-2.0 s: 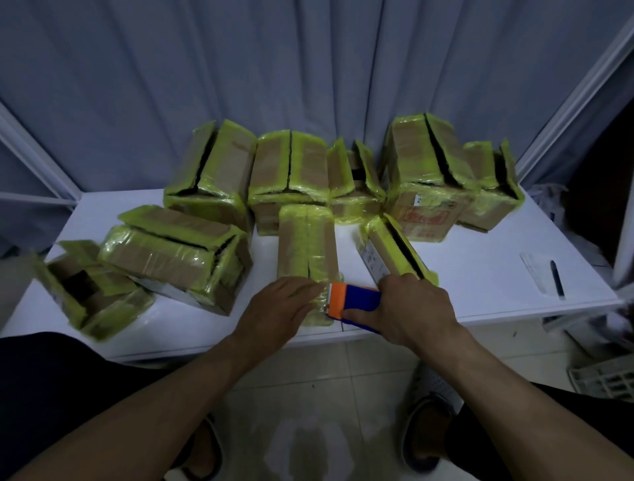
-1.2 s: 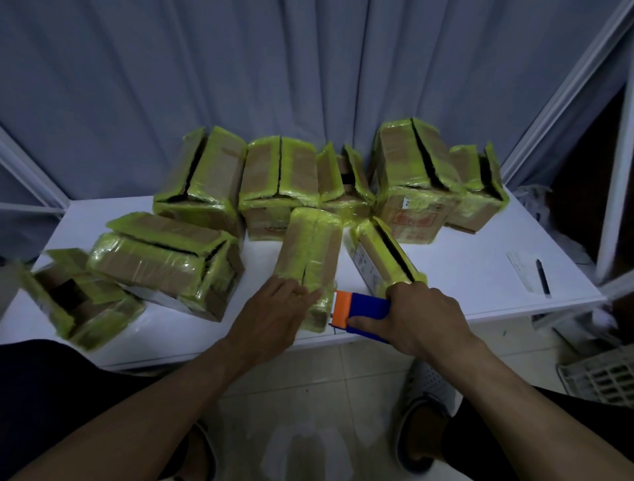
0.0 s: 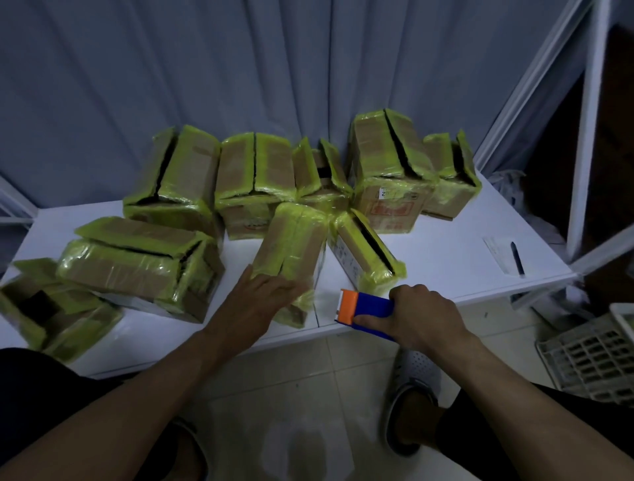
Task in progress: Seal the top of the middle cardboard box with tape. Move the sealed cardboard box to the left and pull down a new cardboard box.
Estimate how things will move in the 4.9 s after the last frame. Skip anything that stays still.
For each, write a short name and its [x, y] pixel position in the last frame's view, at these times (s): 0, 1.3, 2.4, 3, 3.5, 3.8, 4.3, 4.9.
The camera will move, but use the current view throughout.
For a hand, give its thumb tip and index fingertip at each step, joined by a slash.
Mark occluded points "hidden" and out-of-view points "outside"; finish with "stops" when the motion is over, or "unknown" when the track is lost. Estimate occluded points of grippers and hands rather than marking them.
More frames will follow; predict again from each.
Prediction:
blue and orange tape dispenser: [369, 312] [335, 303] [270, 219] [69, 160] [40, 177] [23, 181] [117, 213] [247, 226]
narrow yellow-taped cardboard box: [289, 259] [288, 253] [173, 188] outside [18, 204] [3, 204] [10, 211] [10, 211]
wider yellow-taped cardboard box: [142, 268] [142, 268] [142, 268] [142, 268] [142, 268] [142, 268] [150, 272] [214, 283]
left hand: [260, 303]/[299, 286] [305, 306]/[305, 290] [165, 246]/[120, 182] outside [41, 218]/outside [16, 223]/outside [93, 278]/[81, 260] [177, 306]/[156, 285]
right hand: [354, 321]/[396, 311] [323, 307]/[353, 294] [257, 183]/[292, 229] [44, 151]/[111, 183] [20, 179]/[79, 186] [2, 188]/[63, 186] [96, 219]/[162, 223] [234, 228]/[277, 239]

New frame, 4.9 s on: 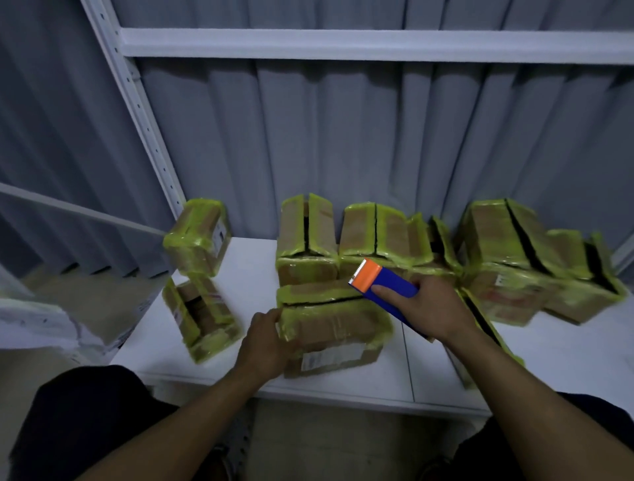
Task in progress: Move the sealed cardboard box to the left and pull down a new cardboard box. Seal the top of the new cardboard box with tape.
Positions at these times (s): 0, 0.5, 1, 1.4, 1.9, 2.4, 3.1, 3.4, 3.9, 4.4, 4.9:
blue and orange tape dispenser: [384, 288] [393, 287] [365, 300] [367, 308] [363, 304] [362, 302] [348, 302] [342, 305] [339, 311] [341, 316] [343, 317]
wider yellow-taped cardboard box: [333, 328] [349, 340] [357, 345] [365, 344] stops
left hand: [308, 341]/[291, 317] [324, 356]/[300, 292] [339, 365]/[328, 313] [336, 365]/[317, 309] [320, 286]/[329, 290] [320, 288]/[325, 293] [272, 288]/[275, 289] [270, 301]/[271, 303] [281, 327]/[280, 328] [309, 336]/[299, 345] [329, 339]/[325, 330]
right hand: [376, 287]/[407, 305] [386, 284]/[417, 307] [356, 284]/[382, 311] [356, 291]/[387, 311] [359, 292]/[372, 310] [359, 295]/[372, 312] [346, 296]/[372, 308] [335, 302]/[366, 307] [323, 296]/[357, 305] [324, 305]/[362, 306] [328, 300]/[361, 309]

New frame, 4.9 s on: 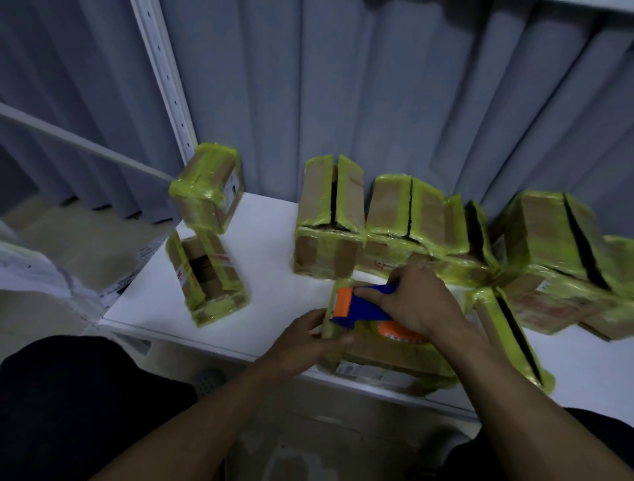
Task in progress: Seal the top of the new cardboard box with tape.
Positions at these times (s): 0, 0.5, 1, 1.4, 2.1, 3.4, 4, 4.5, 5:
blue and orange tape dispenser: [371, 307] [382, 307] [387, 306] [429, 312] [399, 314] [393, 317] [401, 320] [415, 325] [384, 316]
wider yellow-taped cardboard box: [388, 343] [388, 340] [390, 339] [392, 338] [378, 340] [349, 328] [351, 327] [349, 326] [321, 314]
left hand: [350, 330]/[344, 316] [354, 331]/[349, 275] [345, 331]/[349, 276] [346, 328]/[349, 277] [357, 343]/[347, 298] [326, 342]/[319, 292] [355, 361]/[346, 303] [351, 357]/[345, 303] [347, 355]/[338, 288]
right hand: [356, 286]/[391, 301] [393, 293]/[395, 295] [399, 298]/[405, 304] [437, 296]/[444, 308] [396, 300]/[425, 315] [390, 294]/[411, 317] [408, 298]/[420, 323] [412, 302]/[430, 322] [383, 294]/[403, 317]

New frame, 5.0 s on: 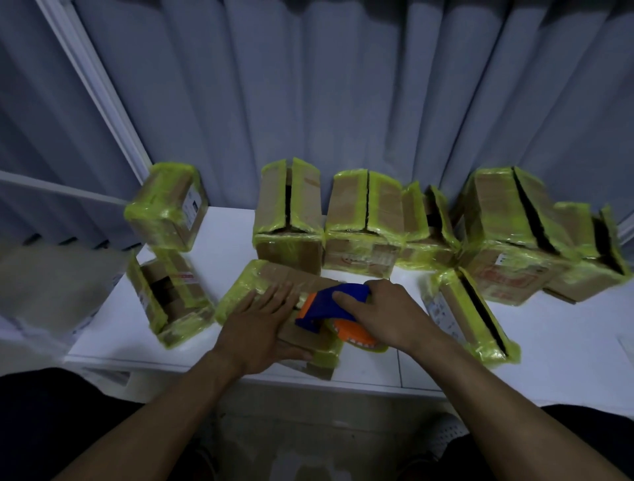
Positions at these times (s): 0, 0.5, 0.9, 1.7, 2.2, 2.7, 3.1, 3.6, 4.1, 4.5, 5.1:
blue and orange tape dispenser: [340, 311] [362, 308] [367, 314] [377, 316] [384, 326] [386, 335] [425, 354] [397, 354] [378, 347] [376, 337] [399, 336]
left hand: [310, 355]/[299, 290] [312, 352]/[302, 291] [307, 351]/[303, 293] [311, 349]/[306, 300] [343, 370]/[336, 307] [335, 356]/[332, 311] [335, 354]/[334, 310] [342, 353]/[335, 306] [337, 341]/[331, 308] [336, 340]/[332, 308] [350, 357]/[330, 333]
right hand: [336, 290]/[360, 310] [364, 285]/[383, 303] [366, 294]/[389, 311] [381, 295]/[394, 309] [377, 315]/[396, 322] [371, 323]/[405, 345] [413, 338]/[437, 361] [378, 343]/[406, 354] [357, 338]/[387, 351] [352, 328]/[385, 333] [379, 325]/[420, 343]

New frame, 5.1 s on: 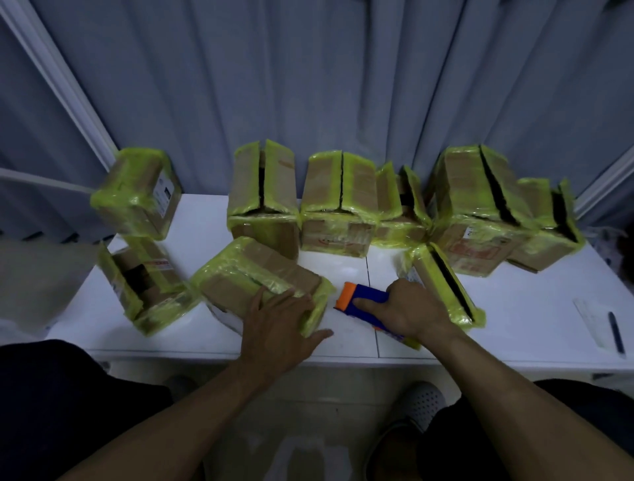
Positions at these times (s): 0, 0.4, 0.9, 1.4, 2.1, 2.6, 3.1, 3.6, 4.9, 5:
blue and orange tape dispenser: [372, 306] [407, 311] [371, 324] [352, 337] [341, 336] [326, 340] [314, 334] [312, 331] [352, 331] [351, 330]
wider yellow-taped cardboard box: [262, 293] [299, 299] [305, 288] [305, 288] [305, 288] [305, 288] [305, 288] [305, 288] [311, 286] [311, 287]
left hand: [326, 328]/[307, 309] [309, 348]/[321, 323] [295, 298]/[302, 289] [294, 315]/[300, 309] [280, 308]/[288, 313] [230, 317]/[236, 319] [241, 325]/[247, 319] [259, 315]/[258, 312] [275, 335]/[284, 315] [271, 339]/[291, 316]
right hand: [353, 297]/[393, 312] [393, 300]/[429, 320] [366, 322]/[392, 339] [349, 340]/[370, 352] [339, 339]/[364, 350] [320, 342]/[360, 352] [299, 335]/[339, 334] [297, 333]/[337, 331] [336, 335]/[381, 333] [334, 334]/[377, 331]

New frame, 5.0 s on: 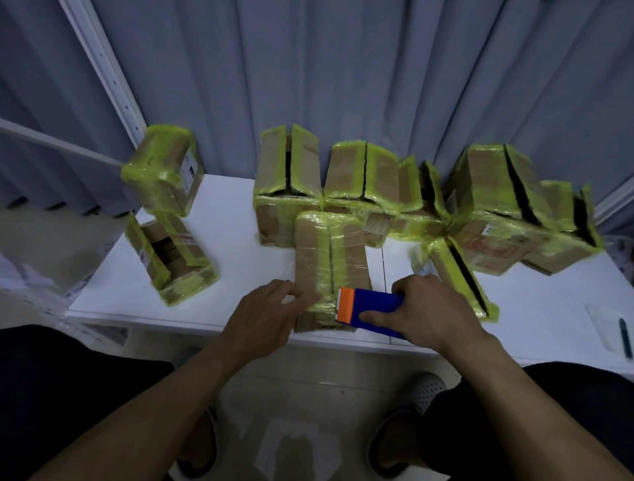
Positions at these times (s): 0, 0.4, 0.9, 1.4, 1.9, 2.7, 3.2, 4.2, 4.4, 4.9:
blue and orange tape dispenser: [373, 310] [365, 312] [377, 322] [362, 321] [379, 320] [373, 323] [413, 334] [405, 334] [392, 334] [362, 328]
wider yellow-taped cardboard box: [332, 270] [326, 269] [325, 272] [313, 272] [308, 273] [304, 272] stops
left hand: [292, 316]/[313, 295] [311, 318]/[314, 301] [292, 314]/[310, 304] [304, 326]/[313, 305] [302, 317]/[309, 304] [316, 324]/[323, 311] [310, 313]/[318, 305] [321, 322]/[327, 307] [324, 323]/[327, 309] [334, 330]/[329, 307]
right hand: [357, 313]/[398, 314] [348, 315]/[385, 310] [364, 326]/[402, 325] [344, 323]/[381, 318] [366, 323]/[403, 326] [361, 327]/[393, 326] [406, 339]/[438, 345] [398, 338]/[429, 345] [381, 336]/[412, 341] [349, 329]/[380, 331]

